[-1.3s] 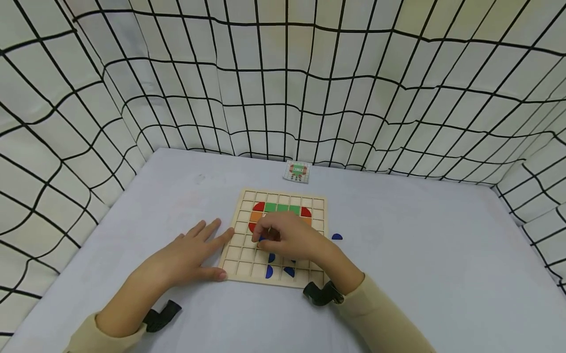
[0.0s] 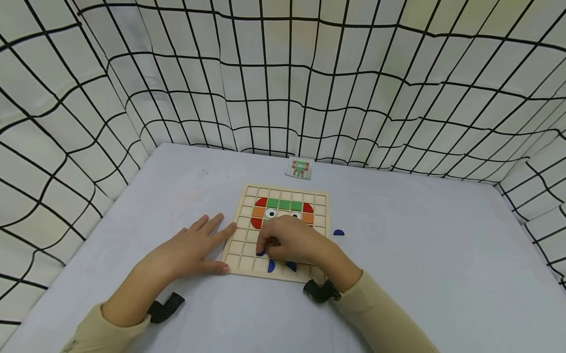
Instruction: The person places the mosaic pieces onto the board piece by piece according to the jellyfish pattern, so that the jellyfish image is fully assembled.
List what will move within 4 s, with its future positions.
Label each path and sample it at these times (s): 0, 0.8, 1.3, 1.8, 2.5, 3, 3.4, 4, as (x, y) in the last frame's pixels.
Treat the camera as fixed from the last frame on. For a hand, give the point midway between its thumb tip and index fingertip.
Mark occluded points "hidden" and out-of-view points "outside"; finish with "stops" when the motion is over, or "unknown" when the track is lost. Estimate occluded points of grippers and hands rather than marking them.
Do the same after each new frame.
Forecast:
blue semicircle mosaic piece: (339, 232) (339, 232) (339, 232) hidden hidden (259, 269) (255, 266) hidden

